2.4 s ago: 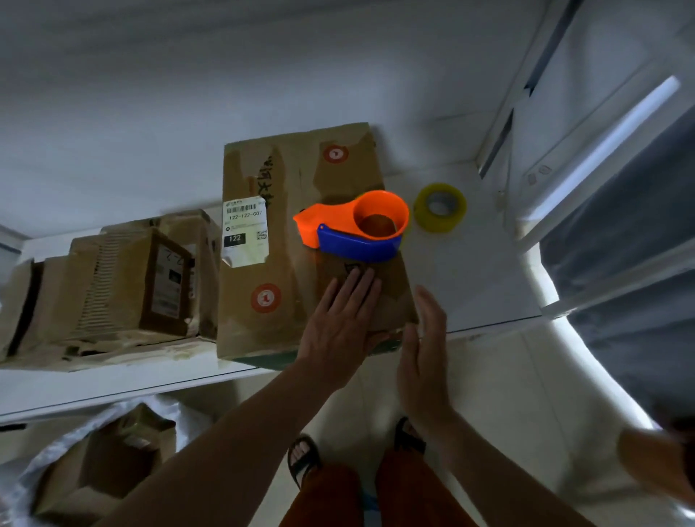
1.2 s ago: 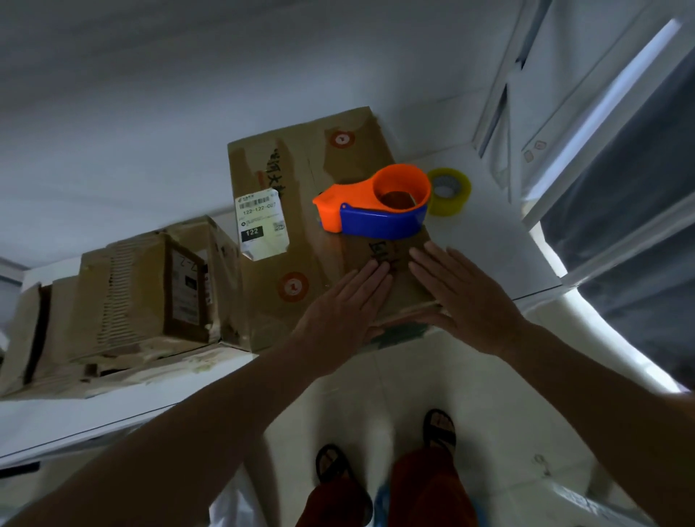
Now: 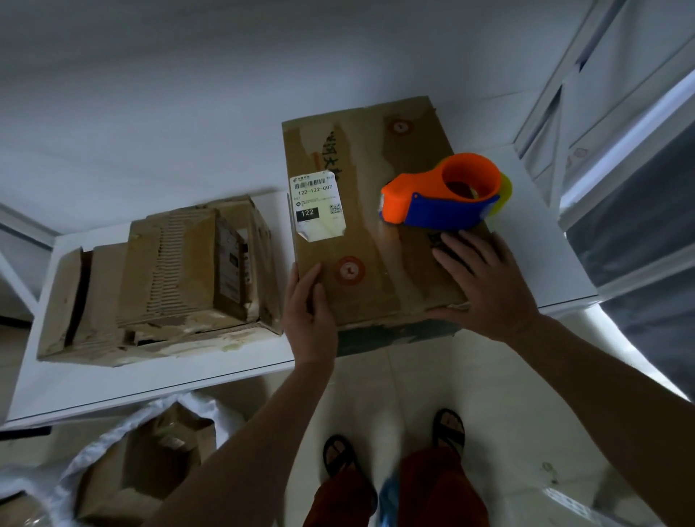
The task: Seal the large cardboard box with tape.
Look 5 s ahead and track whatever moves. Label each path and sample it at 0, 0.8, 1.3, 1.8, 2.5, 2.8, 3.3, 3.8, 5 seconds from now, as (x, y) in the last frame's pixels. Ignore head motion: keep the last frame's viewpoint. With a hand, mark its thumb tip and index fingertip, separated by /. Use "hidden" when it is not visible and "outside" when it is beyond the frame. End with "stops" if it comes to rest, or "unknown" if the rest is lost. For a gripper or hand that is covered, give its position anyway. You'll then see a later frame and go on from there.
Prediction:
large brown and green cardboard box: (375, 223) (375, 223) (375, 223) (375, 223) (387, 223) (403, 224) (453, 168) outside outside
orange and blue tape dispenser: (445, 196) (444, 190) (546, 244) (517, 259) (508, 269) stops
left hand: (316, 286)/(318, 266) (425, 219)/(426, 207) (503, 252)/(494, 241) (501, 245)/(493, 234) (365, 251)/(300, 254) (382, 257)/(321, 244) (358, 136)/(309, 127) unknown
right hand: (424, 307)/(436, 250) (470, 229)/(483, 205) (556, 263)/(563, 268) (520, 244)/(516, 256) (465, 227)/(467, 216) (476, 222)/(479, 197) (607, 85)/(581, 51) outside outside/(18, 306)

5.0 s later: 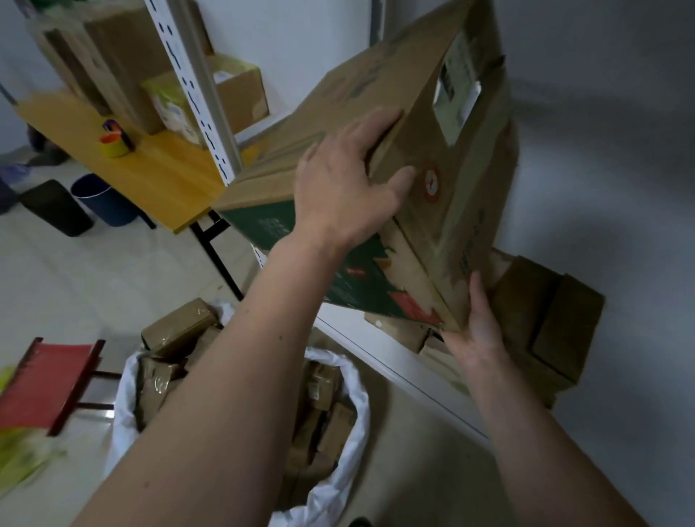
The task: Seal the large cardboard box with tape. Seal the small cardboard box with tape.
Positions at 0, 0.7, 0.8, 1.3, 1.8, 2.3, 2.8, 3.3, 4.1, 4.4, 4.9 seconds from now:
large brown and green cardboard box: (396, 179) (422, 209) (418, 224) (395, 251) (383, 232) (374, 231) stops
small brown cardboard box: (545, 321) (545, 321) (545, 321) (545, 321) (545, 321) (545, 321) (663, 345) (689, 344) outside outside outside
left hand: (416, 161)/(402, 102) (365, 198)/(346, 165) (357, 213)/(337, 184) (336, 236)/(321, 228) (404, 290)/(383, 235) (507, 299)/(504, 294) (663, 394)/(656, 344) outside/(694, 344) outside outside outside
right hand: (471, 265)/(458, 270) (498, 271)/(499, 264) (498, 267)/(502, 258) (440, 285)/(457, 272) (418, 275)/(429, 266) (546, 347)/(535, 343) outside outside outside outside outside

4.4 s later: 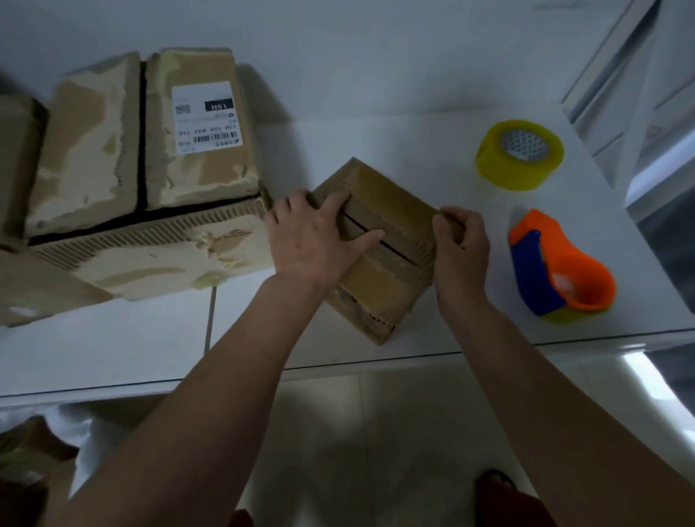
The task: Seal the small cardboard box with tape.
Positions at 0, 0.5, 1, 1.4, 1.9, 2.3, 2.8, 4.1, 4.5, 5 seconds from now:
orange and blue tape dispenser: (559, 267) (559, 267) (559, 267) (553, 268) (556, 230) (496, 316) (460, 349) (463, 272) (446, 267) (445, 267)
small brown cardboard box: (371, 248) (397, 300) (401, 306) (406, 291) (408, 305) stops
left hand: (381, 230)/(340, 189) (389, 317)/(339, 262) (431, 359)/(397, 279) (449, 340)/(438, 270) (518, 325)/(431, 221) (466, 340)/(476, 295) (360, 307)/(368, 330) (292, 266)/(308, 281) (301, 277)/(314, 286) (313, 278)/(330, 293)
right hand: (442, 217)/(443, 209) (462, 267)/(478, 225) (515, 282)/(514, 267) (524, 282)/(530, 253) (580, 298)/(581, 301) (536, 388)/(525, 359) (459, 425)/(479, 392) (432, 287)/(475, 276) (398, 266)/(462, 261) (398, 268)/(457, 263)

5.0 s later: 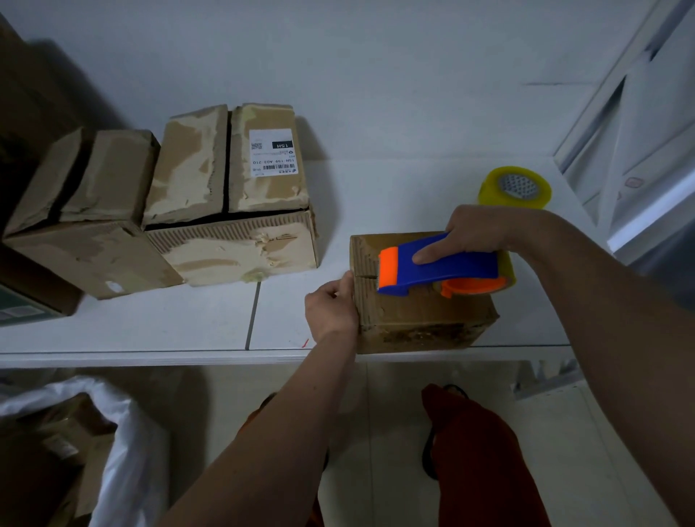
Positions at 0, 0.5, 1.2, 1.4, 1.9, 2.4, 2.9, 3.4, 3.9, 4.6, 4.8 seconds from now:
orange and blue tape dispenser: (445, 265) (448, 266) (501, 265) (502, 266) (492, 266) (527, 269) (533, 256) (554, 267) (517, 288) (545, 306) (554, 312)
small brown cardboard box: (419, 296) (421, 297) (422, 295) (423, 293) (410, 285) (410, 281) (410, 280) (414, 277) (393, 265) (399, 263) (400, 263)
left hand: (344, 270)/(355, 285) (358, 256)/(364, 253) (358, 261)/(335, 238) (455, 318)/(413, 250) (417, 320)/(395, 243) (445, 322)/(409, 237) (494, 308)/(428, 236) (495, 306)/(435, 235) (456, 294)/(449, 232) (450, 290)/(449, 234) (451, 289)/(449, 234)
right hand: (410, 258)/(453, 258) (412, 258)/(457, 257) (466, 261)/(510, 258) (467, 260)/(510, 259) (460, 256)/(504, 259) (499, 255)/(540, 264) (507, 243)/(545, 251) (535, 255)/(562, 267) (496, 277)/(516, 295) (527, 292)/(560, 310) (532, 300)/(568, 314)

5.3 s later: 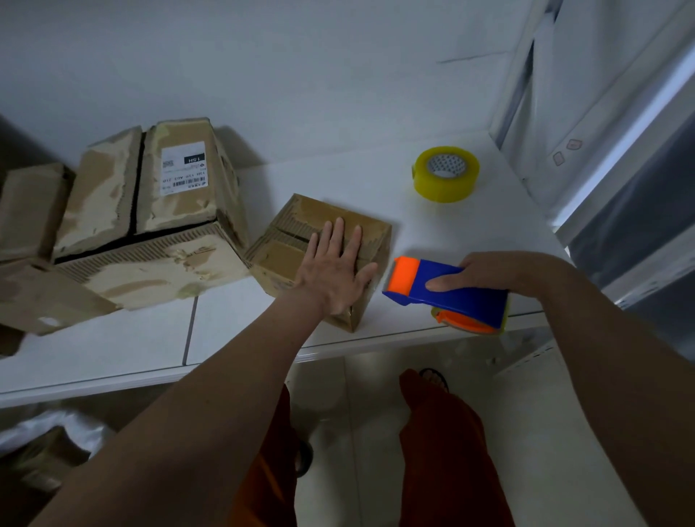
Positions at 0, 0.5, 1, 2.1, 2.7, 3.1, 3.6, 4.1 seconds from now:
orange and blue tape dispenser: (447, 293) (438, 297) (442, 270) (422, 271) stops
small brown cardboard box: (319, 260) (317, 261) (315, 260) (292, 264) (300, 272) (296, 277) (304, 275) (319, 293)
left hand: (373, 260)/(356, 222) (373, 260)/(358, 223) (374, 261)/(355, 221) (359, 312)/(328, 238) (335, 312)/(298, 248) (306, 305)/(258, 255) (280, 279)/(248, 255) (350, 306)/(305, 256)
right hand: (423, 286)/(455, 301) (407, 290)/(430, 297) (427, 261)/(449, 268) (351, 241)/(339, 249) (330, 251)/(322, 227) (298, 289)/(327, 248) (311, 254)/(344, 220) (369, 282)/(378, 262)

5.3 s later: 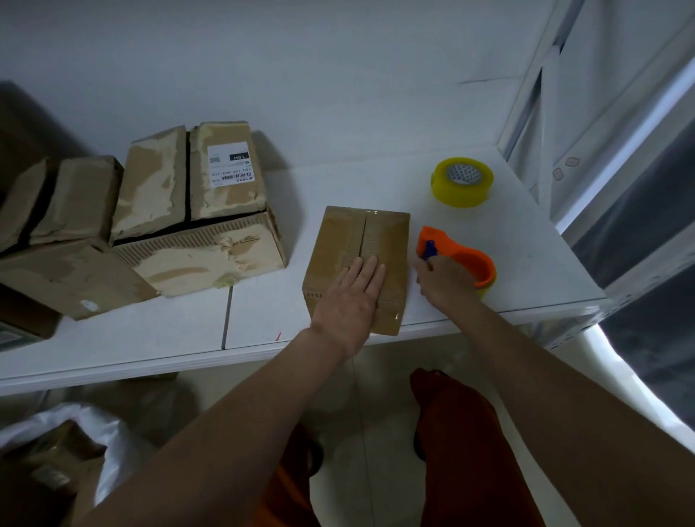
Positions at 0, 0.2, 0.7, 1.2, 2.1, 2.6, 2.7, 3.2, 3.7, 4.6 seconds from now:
orange and blue tape dispenser: (456, 261) (456, 258) (462, 267) (449, 283) (431, 355) (412, 348) (413, 343) (416, 309) (407, 291) (406, 286)
small brown cardboard box: (358, 268) (359, 264) (367, 257) (368, 263) stops
left hand: (374, 303)/(385, 255) (383, 292)/(384, 252) (386, 297)/(392, 250) (371, 263)/(383, 217) (344, 304)/(363, 321) (335, 314)/(347, 318) (331, 307)/(339, 316) (311, 292)/(313, 296) (309, 287)/(313, 293) (334, 286)/(332, 283)
right hand: (415, 259)/(421, 278) (430, 274)/(454, 267) (445, 280)/(466, 290) (462, 314)/(468, 310) (434, 364)/(438, 364) (398, 344)/(419, 352) (402, 341)/(425, 349) (386, 306)/(422, 308) (374, 292)/(408, 289) (370, 282)/(412, 287)

